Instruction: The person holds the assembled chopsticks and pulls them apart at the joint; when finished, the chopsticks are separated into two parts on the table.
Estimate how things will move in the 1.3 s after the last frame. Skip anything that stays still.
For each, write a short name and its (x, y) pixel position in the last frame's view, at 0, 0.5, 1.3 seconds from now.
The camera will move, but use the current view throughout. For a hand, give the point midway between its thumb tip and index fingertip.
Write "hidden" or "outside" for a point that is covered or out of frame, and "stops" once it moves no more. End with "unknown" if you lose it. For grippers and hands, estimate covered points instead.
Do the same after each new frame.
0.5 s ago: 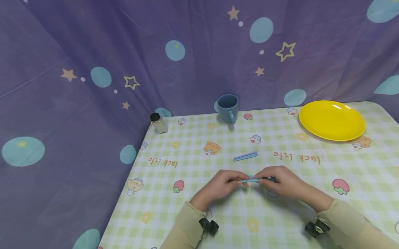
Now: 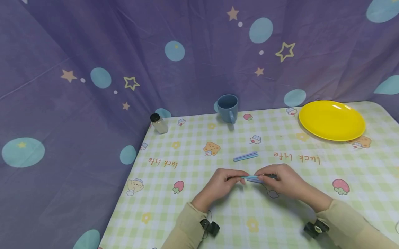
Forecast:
light blue chopstick tip section: (241, 178) (235, 170) (244, 160)
teal chopstick handle section: (259, 177) (271, 170) (259, 173)
left hand: (241, 177) (232, 169) (235, 162)
right hand: (253, 177) (262, 171) (259, 174)

